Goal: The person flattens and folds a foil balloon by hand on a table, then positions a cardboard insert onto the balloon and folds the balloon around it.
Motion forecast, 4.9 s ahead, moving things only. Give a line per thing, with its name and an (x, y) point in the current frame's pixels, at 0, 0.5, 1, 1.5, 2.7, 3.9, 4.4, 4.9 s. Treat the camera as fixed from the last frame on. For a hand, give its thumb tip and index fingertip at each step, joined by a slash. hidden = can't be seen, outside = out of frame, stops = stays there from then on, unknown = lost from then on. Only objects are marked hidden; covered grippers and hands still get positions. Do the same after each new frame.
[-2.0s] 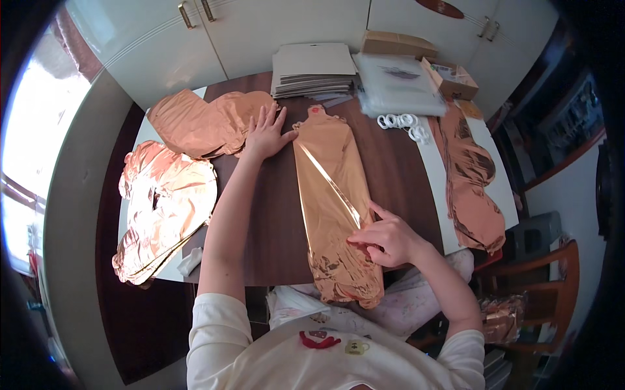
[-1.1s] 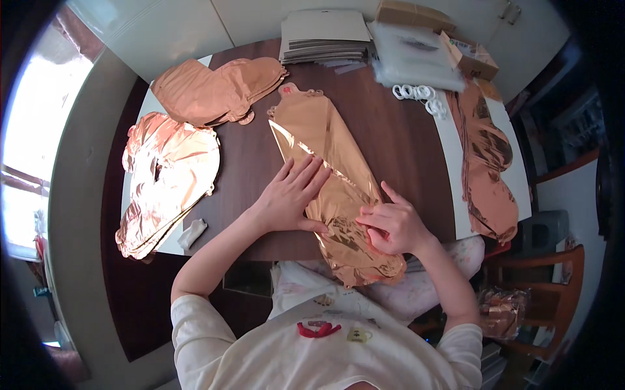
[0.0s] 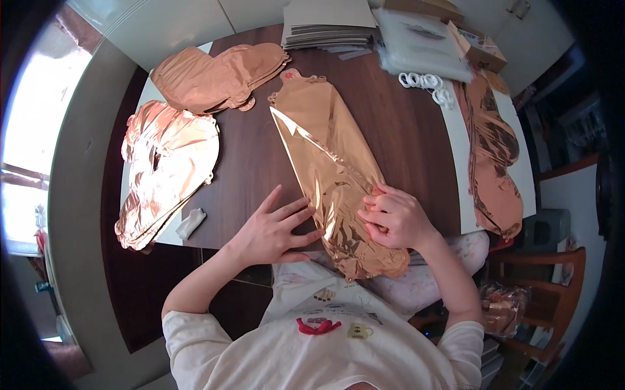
rose gold foil balloon: (333, 174) (336, 173) (339, 164) (340, 164) (345, 160) (346, 161) (352, 196) (352, 196)
gray cardboard insert sheet: (329, 12) (329, 12) (329, 12) (329, 12) (329, 12) (338, 2) (339, 112) (341, 127)
left hand: (308, 255)/(322, 230) (317, 225)/(318, 180) (320, 155)/(306, 105) unknown
right hand: (371, 222)/(364, 215) (371, 220)/(363, 216) (359, 232)/(353, 211) (347, 174)/(353, 134) (342, 124)/(357, 88) (362, 106)/(372, 85) (376, 116)/(385, 88) (382, 138)/(387, 114)

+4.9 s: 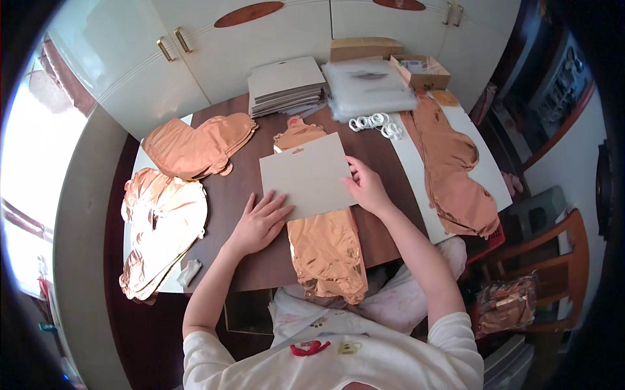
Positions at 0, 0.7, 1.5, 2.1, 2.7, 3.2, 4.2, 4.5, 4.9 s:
rose gold foil balloon: (322, 234) (322, 234) (322, 234) (327, 267) (324, 261) (312, 202) (314, 224) stops
gray cardboard insert sheet: (307, 177) (307, 182) (307, 207) (307, 208) (307, 207) (270, 205) (271, 225) stops
left hand: (282, 223)/(290, 206) (293, 241)/(297, 212) (291, 295)/(291, 241) (295, 285)/(298, 246) (290, 258)/(293, 245) (291, 240)/(285, 237) (294, 265)/(287, 263) stops
right hand: (344, 180)/(344, 158) (351, 214)/(340, 203) (371, 256)/(350, 230) (360, 269)/(350, 235) (354, 241)/(349, 227) (344, 224)/(346, 201) (344, 245)/(348, 226) (344, 246)/(352, 236) (342, 244)/(353, 237)

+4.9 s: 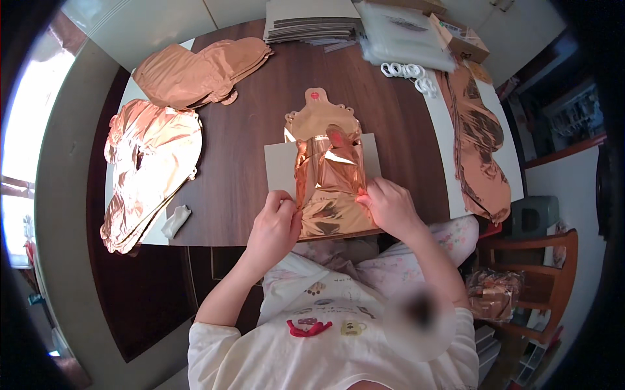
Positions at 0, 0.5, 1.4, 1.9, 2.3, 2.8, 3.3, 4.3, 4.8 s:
left hand: (298, 214)/(292, 211) (294, 209)/(287, 206) (331, 267)/(331, 222) (328, 267)/(330, 220) (328, 267)/(329, 221) (327, 269)/(324, 219) (322, 266)/(311, 214) (316, 265)/(303, 219) (324, 226)/(299, 182)
right hand: (357, 200)/(370, 194) (356, 194)/(367, 155) (363, 188)/(369, 161) (350, 162)/(359, 133) (346, 164)/(344, 140) (327, 189)/(344, 146) (332, 182)/(352, 142) stops

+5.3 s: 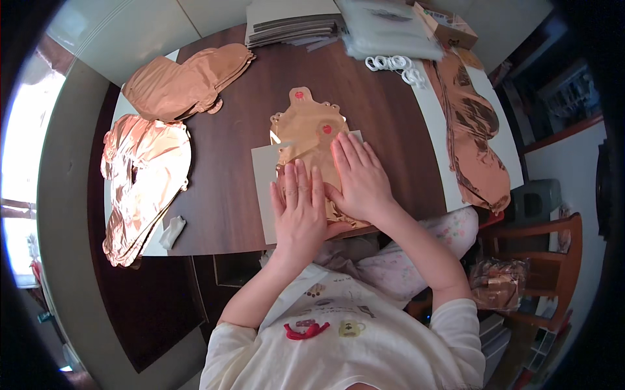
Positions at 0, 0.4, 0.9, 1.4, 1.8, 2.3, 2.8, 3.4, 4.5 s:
gray cardboard insert sheet: (264, 181) (264, 181) (264, 181) (269, 185) (270, 185) (364, 152) (402, 115) stops
left hand: (346, 223)/(314, 169) (369, 222)/(338, 166) (334, 246)/(323, 205) (338, 256)/(330, 205) unknown
right hand: (324, 182)/(339, 140) (333, 175)/(338, 140) (326, 180)/(338, 141) (356, 141)/(354, 128) (360, 145)/(358, 131) (369, 113)/(369, 109) (447, 106)/(450, 99) (345, 150)/(359, 114) (349, 148)/(360, 123)

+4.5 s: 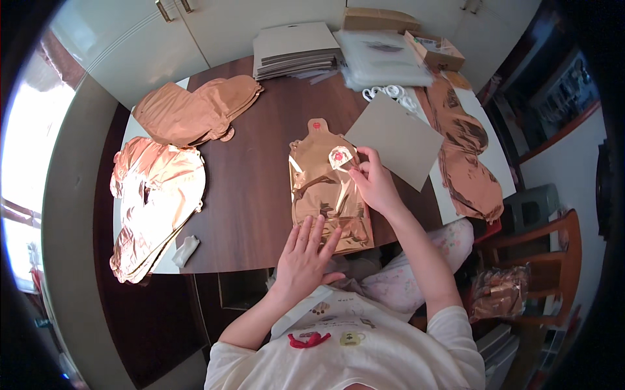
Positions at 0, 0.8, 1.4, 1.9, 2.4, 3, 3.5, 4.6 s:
left hand: (341, 275)/(338, 227) (341, 275)/(336, 228) (333, 280)/(329, 239) (333, 283)/(330, 243) (293, 181)/(300, 163) (299, 183)/(301, 171) (295, 189)/(299, 178) (287, 231)/(293, 198)
right hand: (350, 172)/(359, 149) (348, 189)/(357, 162) (356, 188)/(351, 174) (319, 226)/(315, 198) (324, 226)/(319, 197) stops

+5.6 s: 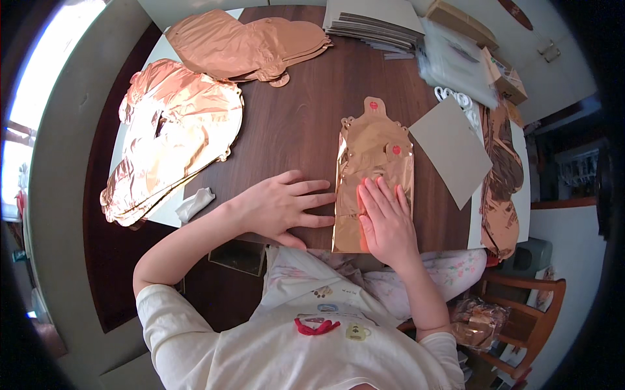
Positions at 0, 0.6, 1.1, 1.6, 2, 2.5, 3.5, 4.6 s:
left hand: (305, 248)/(334, 220) (311, 263)/(342, 234) (302, 273)/(332, 239) (305, 273)/(340, 247) (297, 272)/(332, 248) (314, 206)/(337, 159) (342, 269)/(347, 215) (348, 237)/(340, 187)

